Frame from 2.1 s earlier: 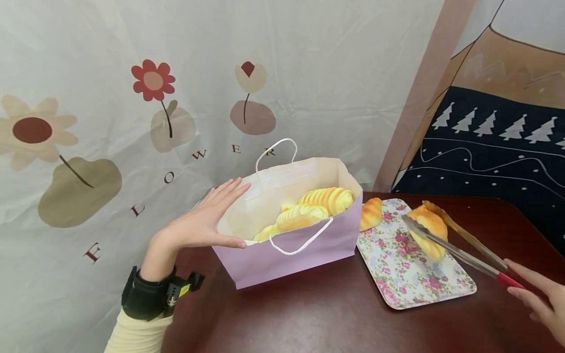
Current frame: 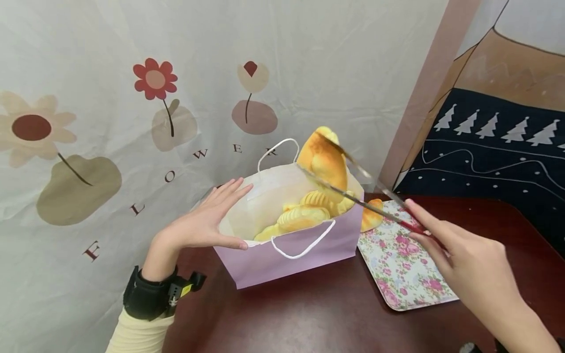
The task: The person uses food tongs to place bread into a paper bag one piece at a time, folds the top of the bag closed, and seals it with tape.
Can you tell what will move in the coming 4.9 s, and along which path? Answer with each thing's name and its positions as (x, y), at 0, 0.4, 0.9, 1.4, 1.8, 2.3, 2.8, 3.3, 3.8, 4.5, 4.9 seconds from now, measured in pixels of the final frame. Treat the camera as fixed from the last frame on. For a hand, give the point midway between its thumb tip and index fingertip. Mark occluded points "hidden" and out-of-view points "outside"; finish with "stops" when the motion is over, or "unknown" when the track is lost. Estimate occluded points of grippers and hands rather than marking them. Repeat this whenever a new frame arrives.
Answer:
metal food tongs with red handle: (378, 199) (363, 203) (334, 213) (334, 218) (373, 198) (412, 197) (416, 209) (412, 226) (401, 239) stops
triangular golden bread: (323, 165) (310, 172) (281, 191) (271, 216) (251, 227) stops
right hand: (415, 220) (399, 229) (379, 238) (378, 240) (406, 226) (442, 223) (447, 231) (434, 244) (420, 261) (422, 262) (426, 261)

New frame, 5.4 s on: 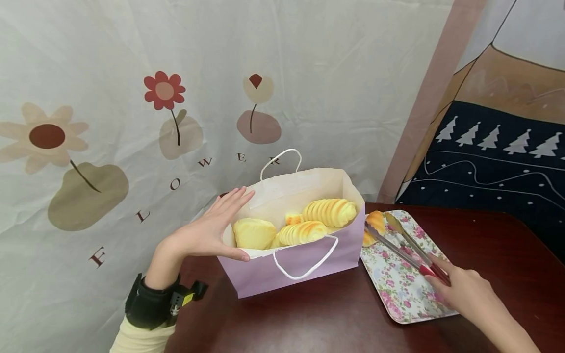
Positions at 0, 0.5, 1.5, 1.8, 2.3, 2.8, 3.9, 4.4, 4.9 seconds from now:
metal food tongs with red handle: (408, 250) (407, 253) (425, 214) (423, 203) (403, 209) (376, 226) (366, 231) (407, 223) (426, 239)
orange-striped croissant: (373, 227) (373, 225) (389, 172) (385, 156) (355, 156) (325, 177) (301, 207) (283, 217) (283, 217)
right hand: (432, 271) (428, 272) (455, 240) (454, 238) (437, 246) (415, 257) (402, 264) (437, 256) (460, 272)

